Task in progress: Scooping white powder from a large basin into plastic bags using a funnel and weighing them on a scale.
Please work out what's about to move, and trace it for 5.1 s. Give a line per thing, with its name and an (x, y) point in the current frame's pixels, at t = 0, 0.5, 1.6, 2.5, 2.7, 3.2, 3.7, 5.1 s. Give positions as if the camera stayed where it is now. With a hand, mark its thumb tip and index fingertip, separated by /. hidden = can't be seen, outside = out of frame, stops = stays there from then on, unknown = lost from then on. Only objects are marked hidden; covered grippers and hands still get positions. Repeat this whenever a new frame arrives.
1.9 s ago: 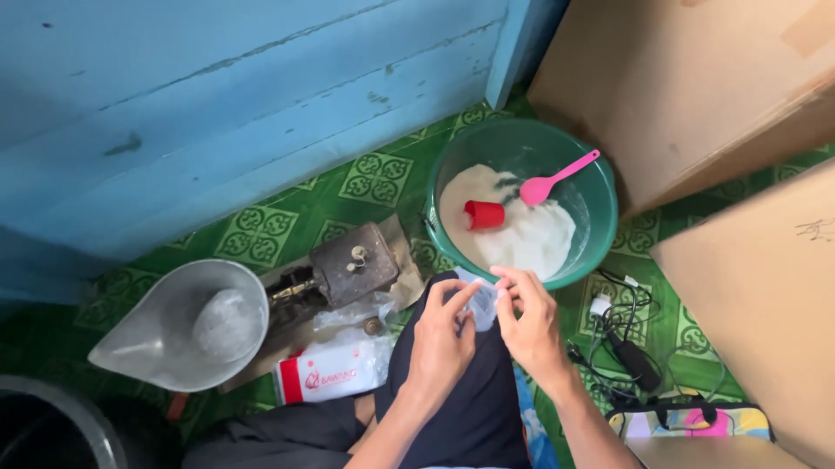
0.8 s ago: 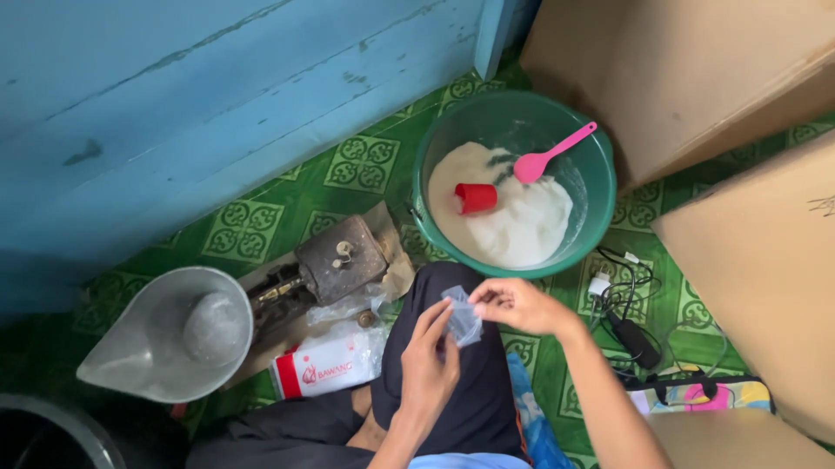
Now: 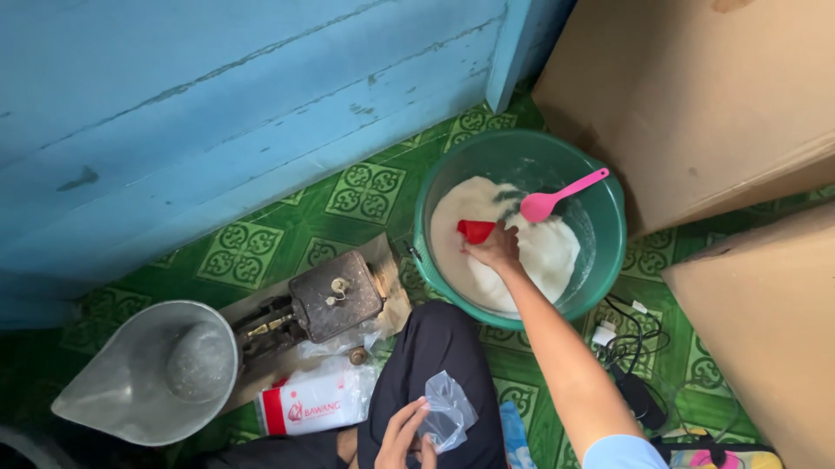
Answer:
red plastic cup: (476, 231) (522, 242) (524, 252) (538, 236) (537, 235) (535, 231) (530, 229) (527, 268)
small clear plastic bag: (446, 410) (451, 416) (463, 315) (506, 265) (509, 272) (513, 274) (506, 265) (485, 267)
left hand: (426, 428)/(431, 404) (431, 431)/(436, 405) (457, 327)/(455, 294) (508, 263)/(500, 235) (511, 265)/(500, 239) (521, 258)/(510, 238) (515, 255)/(512, 239) (481, 271)/(474, 241)
right hand: (457, 242)/(501, 222) (520, 265)/(538, 226) (530, 246)/(540, 244) (512, 252)/(563, 218) (509, 254)/(564, 214) (502, 253)/(563, 210) (505, 254)/(560, 205) (511, 278)/(544, 263)

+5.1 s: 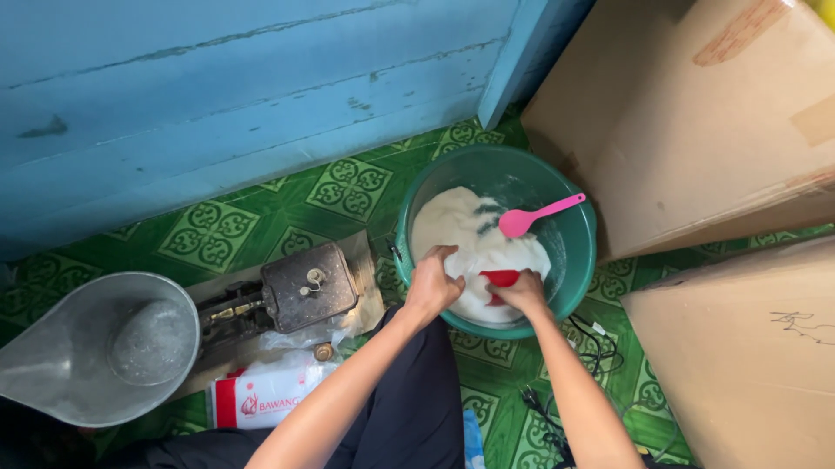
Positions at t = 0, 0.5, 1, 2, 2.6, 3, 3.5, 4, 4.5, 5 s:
red plastic cup: (500, 281) (513, 267) (514, 253) (510, 245) (511, 244) (525, 256) (497, 289) (497, 296) stops
small clear plastic bag: (463, 275) (469, 268) (476, 264) (482, 264) (481, 264) (471, 271) (468, 270) (473, 274) (471, 275) (478, 270)
left hand: (460, 278)/(456, 248) (468, 272)/(462, 241) (477, 275)/(471, 241) (489, 271)/(478, 240) (485, 273)/(475, 241) (469, 279)/(461, 247) (464, 274)/(457, 244) (467, 271)/(461, 245) (457, 257)/(457, 253) (472, 264)/(478, 254)
right hand: (484, 290)/(516, 279) (512, 268)/(537, 266) (499, 269)/(541, 242) (489, 272)/(542, 231) (489, 273)/(543, 231) (506, 268)/(552, 246) (492, 273)/(507, 270) (479, 266)/(483, 270) (482, 272)/(489, 279) (483, 267)/(490, 262)

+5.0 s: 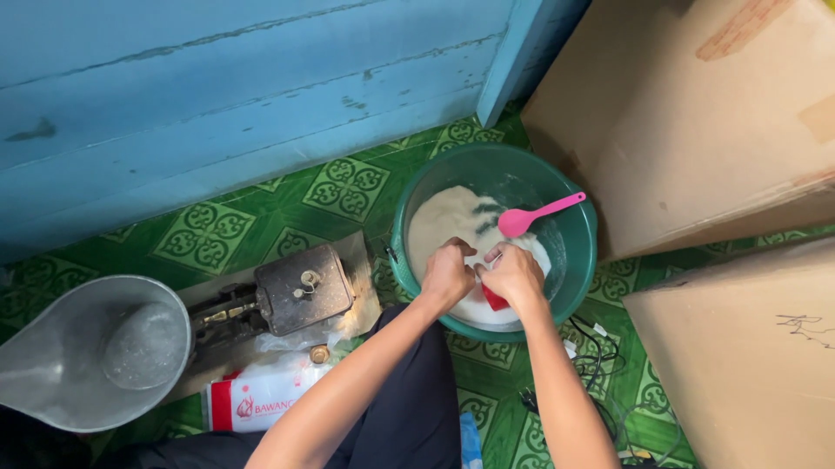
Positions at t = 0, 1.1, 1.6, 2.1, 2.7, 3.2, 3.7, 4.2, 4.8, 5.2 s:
small clear plastic bag: (475, 271) (471, 261) (466, 268) (462, 263) (421, 260) (197, 302) (77, 363) (154, 335) (115, 351) (135, 344)
left hand: (468, 266)/(475, 254) (449, 264)/(457, 240) (445, 269)/(454, 262) (459, 264)/(459, 244) (400, 243)/(412, 218) (148, 297)/(178, 253) (25, 363)/(31, 320) (113, 353)/(129, 321) (87, 372)/(103, 345) (136, 381)/(121, 361)
right hand: (479, 268)/(487, 263) (486, 241)/(493, 252) (475, 264)/(485, 241) (463, 250)/(486, 233) (437, 246)/(443, 237) (228, 277)/(267, 297) (92, 331)/(142, 339) (178, 326)/(200, 343) (117, 353)/(174, 329) (145, 339)/(161, 302)

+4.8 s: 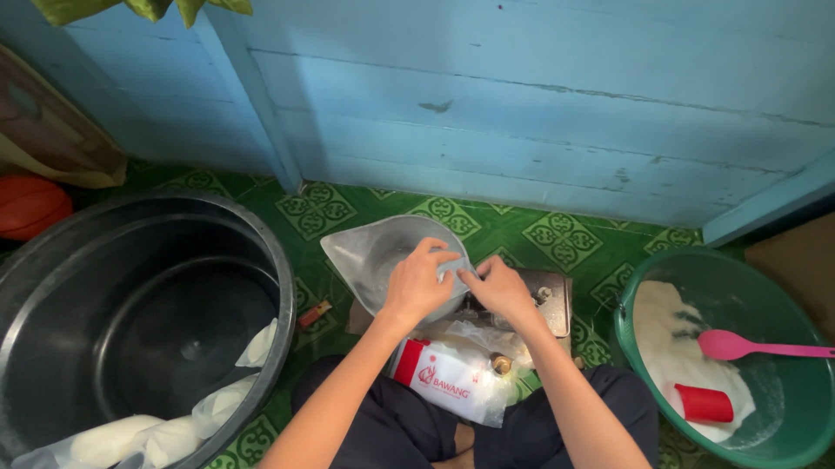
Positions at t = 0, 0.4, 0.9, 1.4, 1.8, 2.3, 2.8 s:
left hand: (448, 275)/(458, 262) (453, 301)/(450, 281) (444, 288)/(442, 271) (447, 288)/(442, 283) (451, 300)/(448, 282) (455, 308)/(452, 285) (459, 312)/(448, 295)
right hand: (455, 273)/(477, 278) (457, 274)/(467, 254) (464, 270)/(464, 260) (466, 272)/(463, 265) (453, 276)/(450, 261) stops

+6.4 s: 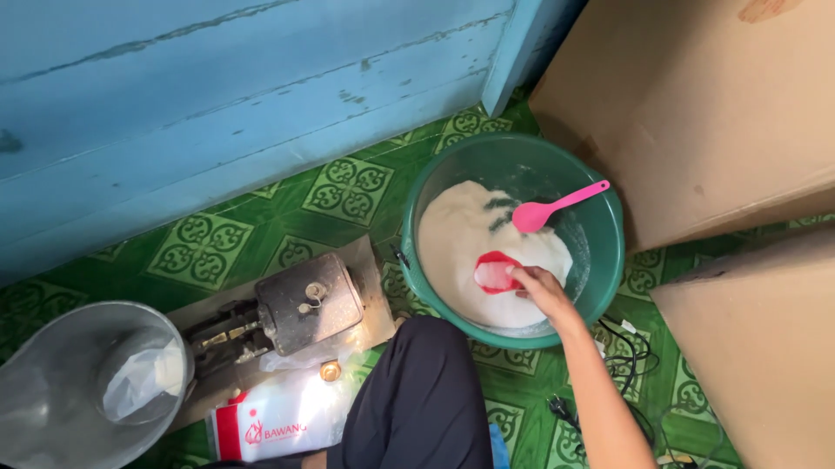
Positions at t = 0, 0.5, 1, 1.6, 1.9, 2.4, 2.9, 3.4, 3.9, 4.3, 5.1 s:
red plastic cup: (497, 272) (489, 276) (198, 439) outside outside outside outside outside outside outside outside
small clear plastic bag: (144, 378) (144, 378) (144, 378) (144, 378) (144, 378) (144, 387) (150, 385) (137, 391) (131, 400) (123, 402) (99, 423)
right hand: (505, 267)/(513, 274) (512, 256)/(513, 265) (376, 290)/(385, 289) (71, 402)/(165, 360) (46, 413)/(150, 367) (67, 412)/(159, 342) (58, 428)/(141, 351) (35, 443)/(106, 365) (15, 463)/(85, 374) (21, 461)/(88, 370) (27, 456)/(85, 374)

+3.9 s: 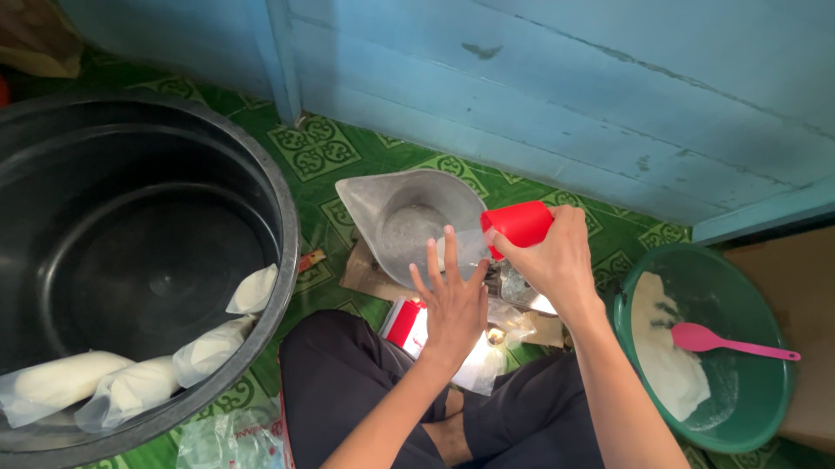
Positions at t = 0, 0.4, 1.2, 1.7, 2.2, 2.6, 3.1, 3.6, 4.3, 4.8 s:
left hand: (482, 289)/(488, 264) (483, 289)/(488, 262) (511, 404)/(509, 394) (483, 404)/(481, 396) (479, 399)/(478, 395) stops

